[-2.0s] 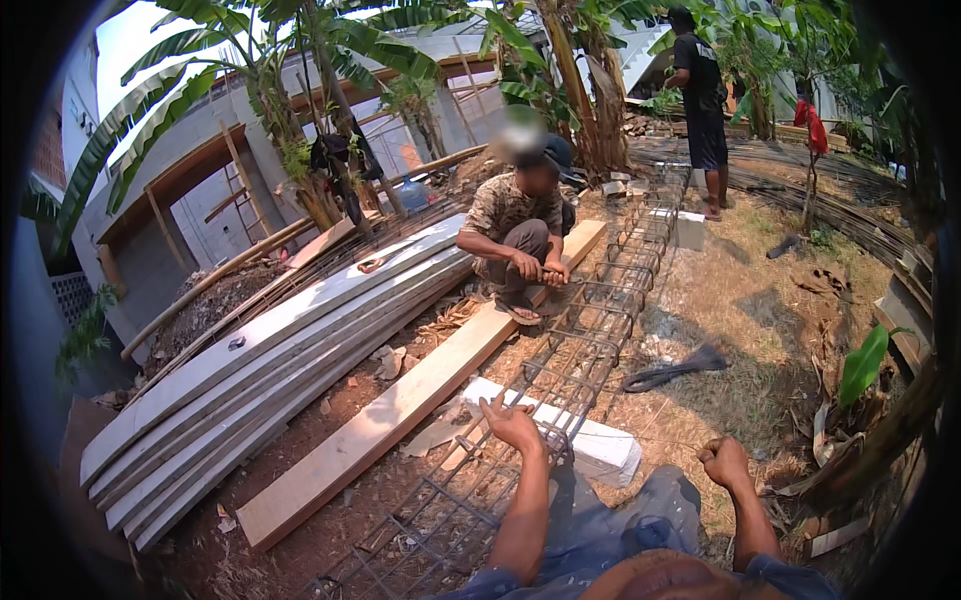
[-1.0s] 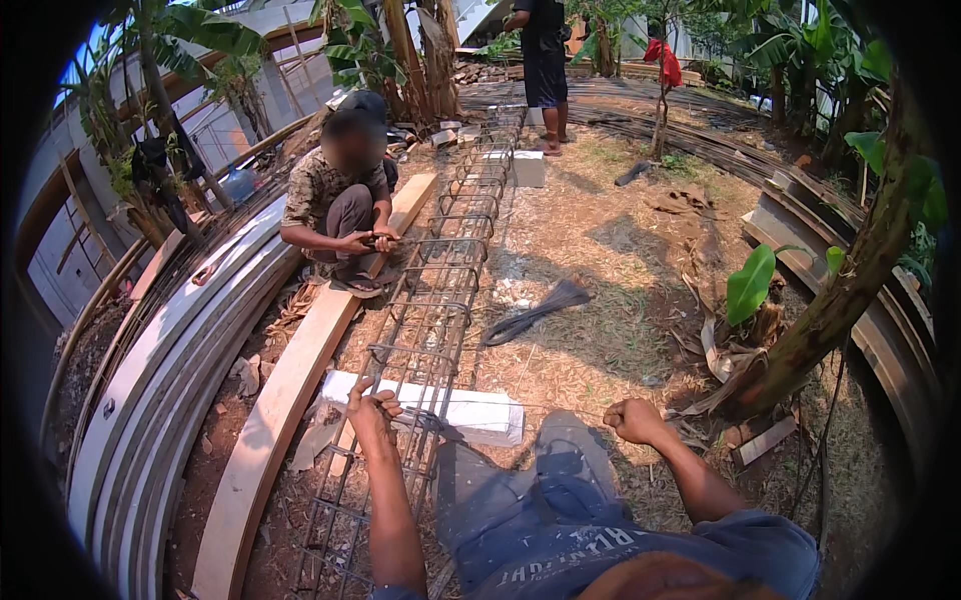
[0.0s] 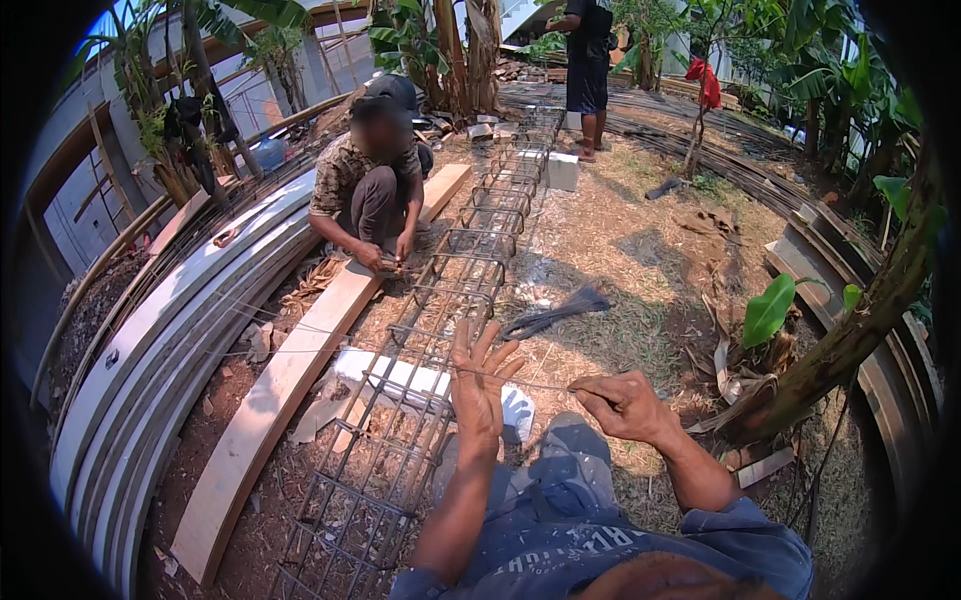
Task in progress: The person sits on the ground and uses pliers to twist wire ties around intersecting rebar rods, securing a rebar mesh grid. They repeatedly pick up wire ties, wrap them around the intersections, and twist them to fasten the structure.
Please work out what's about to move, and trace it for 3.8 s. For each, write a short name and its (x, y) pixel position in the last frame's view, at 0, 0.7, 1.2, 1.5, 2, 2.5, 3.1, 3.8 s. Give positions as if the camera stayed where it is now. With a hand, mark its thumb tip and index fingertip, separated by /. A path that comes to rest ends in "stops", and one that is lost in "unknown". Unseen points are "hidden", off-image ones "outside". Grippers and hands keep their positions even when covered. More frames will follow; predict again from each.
thin metal tie wire: (518, 382) (537, 427) (483, 444) (461, 441) (529, 407) (481, 458) (504, 461) (668, 350)
left hand: (452, 348)/(471, 323) (413, 379)/(445, 377) (357, 384)/(381, 376) (316, 380)/(339, 381) (325, 386)/(334, 376) (345, 396)/(346, 388) (380, 390)/(361, 375) unknown
right hand: (583, 399)/(576, 390) (592, 427)/(582, 444) (594, 481)/(587, 485) (613, 433)/(602, 438) (636, 405)/(633, 419) (611, 490)/(612, 488) (616, 505)/(621, 493) (881, 365)/(883, 305)

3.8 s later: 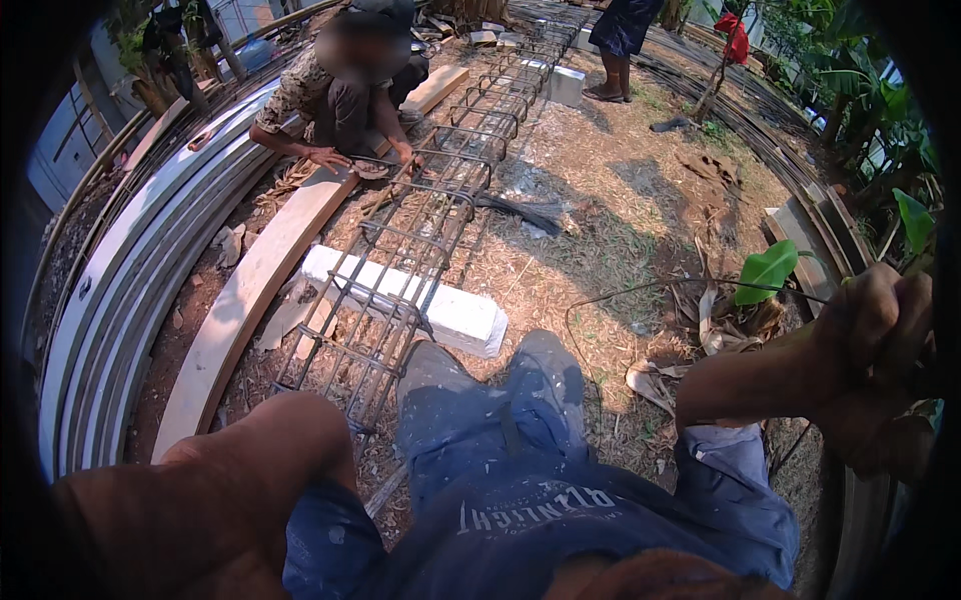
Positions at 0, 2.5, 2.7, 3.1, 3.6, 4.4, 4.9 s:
thin metal tie wire: (691, 282) (727, 178) (556, 288) (512, 337) (503, 370) (450, 326) (442, 339)
right hand: (917, 382)/(936, 316) (736, 218)/(730, 216) (609, 304)/(598, 285) (542, 370)/(533, 357) (524, 386)/(519, 388) (496, 330)/(486, 321) (485, 359)/(474, 356)

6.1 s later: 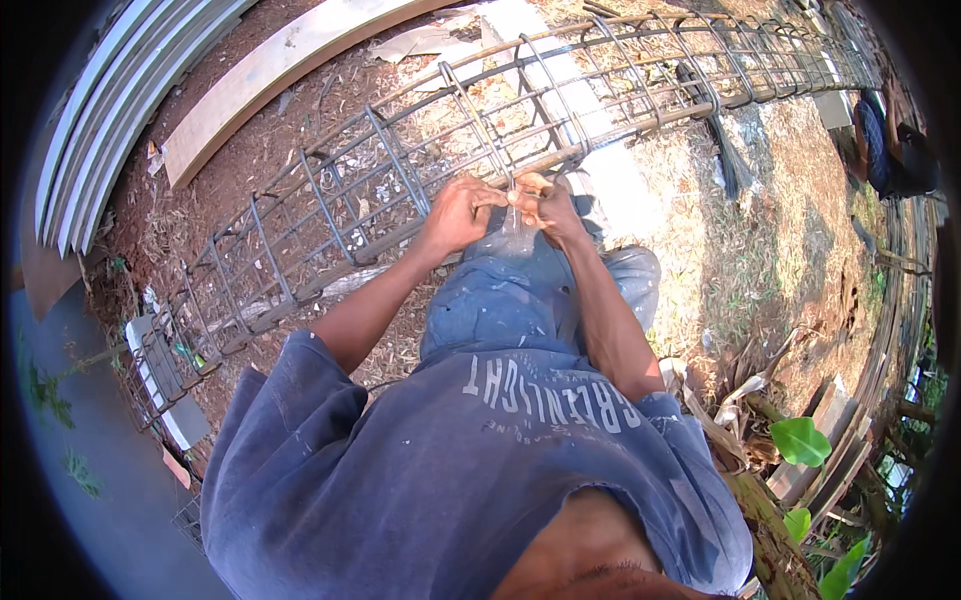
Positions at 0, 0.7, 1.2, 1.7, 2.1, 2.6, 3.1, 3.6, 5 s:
thin metal tie wire: (510, 202) (503, 169) (517, 185) (508, 193) (504, 193) (483, 178) (447, 163) (467, 146) (510, 179)
long-handled metal pliers: hidden hidden hidden hidden hidden hidden hidden (552, 466) (786, 375)
left hand: (482, 207)/(500, 199) (487, 170)/(488, 162) (500, 195)/(509, 184) (504, 181)/(495, 177) (491, 179)/(485, 178) (474, 174)/(465, 176) (450, 158)/(437, 168) (473, 147)/(454, 156) (509, 184)/(503, 175)
right hand: (511, 195)/(513, 187) (506, 182)/(516, 184) (514, 193)/(527, 180) (519, 202)/(522, 207) (510, 213)/(492, 221) (616, 349)/(630, 355) (589, 339)/(606, 337) (573, 401)/(572, 404) (777, 390)/(784, 391)

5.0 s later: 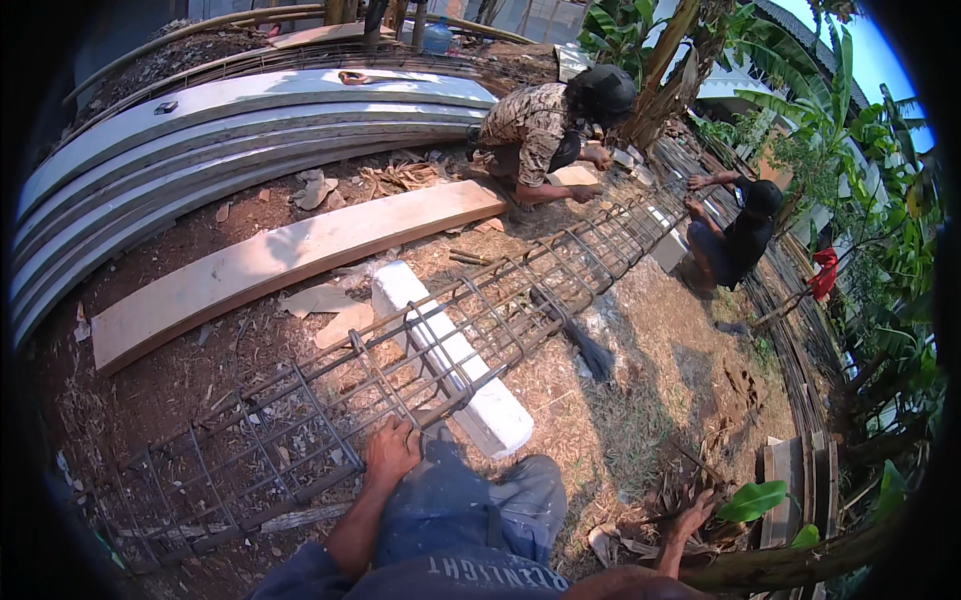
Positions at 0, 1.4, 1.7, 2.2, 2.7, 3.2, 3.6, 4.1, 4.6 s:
thin metal tie wire: (416, 430) (422, 447) (465, 468) (457, 464) (438, 426) (429, 423) (443, 426) stops
long-handled metal pliers: (706, 477) (527, 418) (471, 439) (467, 440) (491, 465) (481, 401) (508, 432) (505, 471) (499, 473)
left hand: (416, 434)/(409, 428) (434, 447)/(421, 445) (440, 442)/(446, 440) (441, 447)/(448, 442) (473, 461)/(473, 437) (482, 413)/(474, 397) (493, 447)/(499, 430) (496, 454)/(510, 433) (502, 464)/(511, 438)
right hand: (704, 492)/(713, 488) (527, 440)/(523, 435) (512, 458)/(483, 432) (514, 450)/(473, 425) (479, 462)/(493, 470) (501, 392)/(484, 373) (539, 436)/(535, 416) (505, 469)/(512, 481) (501, 472)/(501, 479)

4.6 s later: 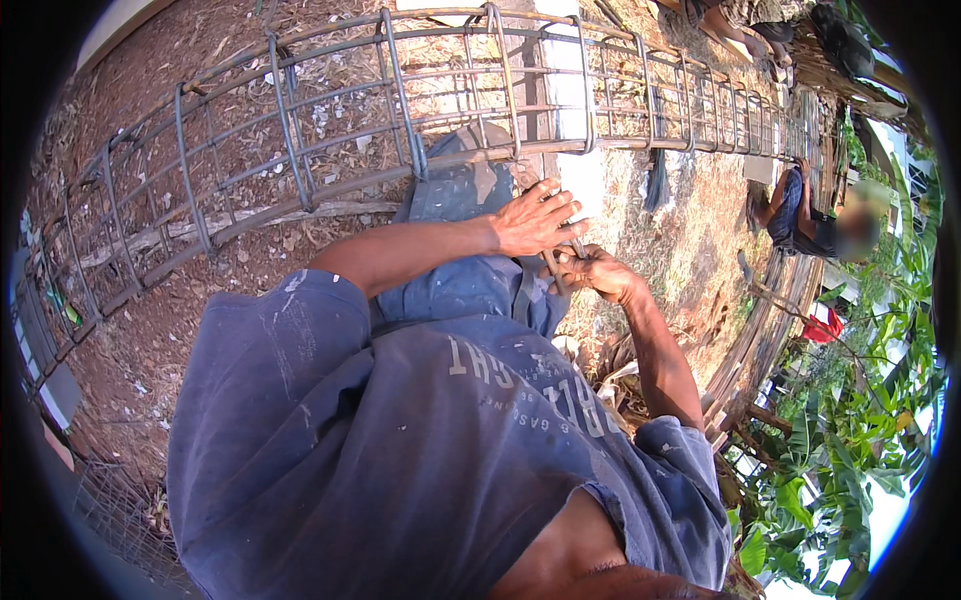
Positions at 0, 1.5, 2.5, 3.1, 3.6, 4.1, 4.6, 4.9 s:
thin metal tie wire: (529, 167) hidden (551, 219) (561, 132) (559, 130) (552, 143) (545, 141) (531, 130)
long-handled metal pliers: (557, 250) (550, 272) (602, 202) (638, 215) stops
left hand: (556, 238)/(585, 221) (523, 254)/(560, 258) (543, 225)/(547, 218) (574, 98)/(566, 79) (599, 98)/(575, 96) (519, 159)/(548, 156) (518, 158)/(532, 158) (509, 116)/(521, 115)
right hand: (561, 252)/(547, 253) (536, 273)/(516, 284) (566, 216)/(592, 218) (563, 174)/(558, 158) (553, 150)/(545, 139) (551, 150)/(546, 139) (538, 147)/(542, 137) (536, 144)/(548, 150)

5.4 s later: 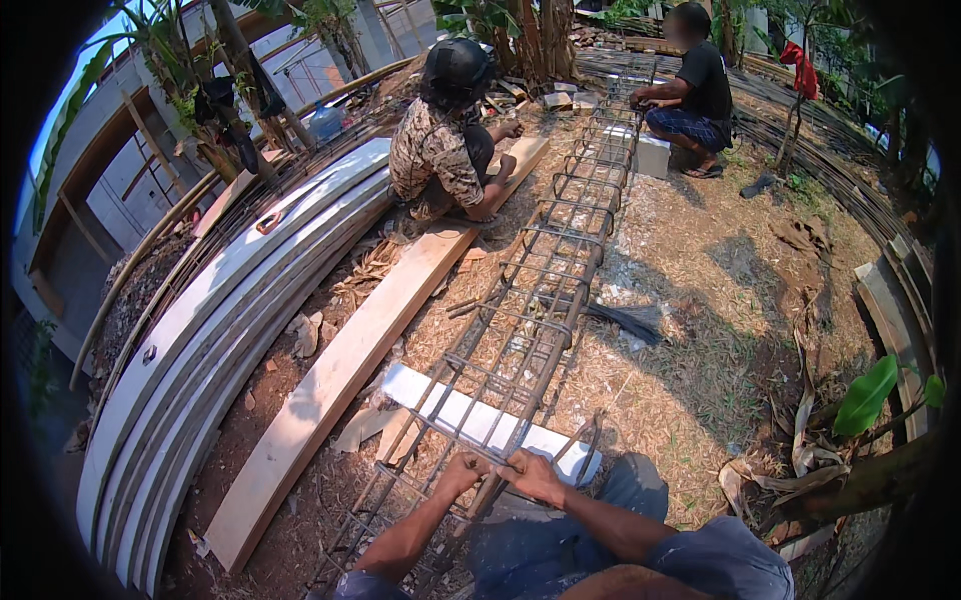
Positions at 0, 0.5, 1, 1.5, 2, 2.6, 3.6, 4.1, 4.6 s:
thin metal tie wire: (490, 469) (498, 468) (491, 471) (510, 472) (504, 462) (504, 470) (497, 468) (512, 474) (527, 481)
long-handled metal pliers: (584, 441) (584, 441) (584, 441) (584, 441) (584, 441) (595, 416) (621, 397) (657, 434) (590, 437)
left hand: (489, 468)/(488, 469) (492, 461)/(487, 458) (485, 465)/(484, 458) (498, 457)/(496, 463) (505, 462)/(503, 463) (500, 472)/(500, 479) (505, 472)/(493, 464) (621, 461)/(623, 439) (546, 487)/(549, 482)
right hand: (499, 472)/(512, 465) (504, 474)/(512, 465) (501, 469)/(509, 466) (522, 474)/(520, 477) (503, 449)/(509, 448) (605, 425)/(604, 435) (627, 390)/(625, 386) (640, 463)/(637, 396) (599, 487)/(606, 486)

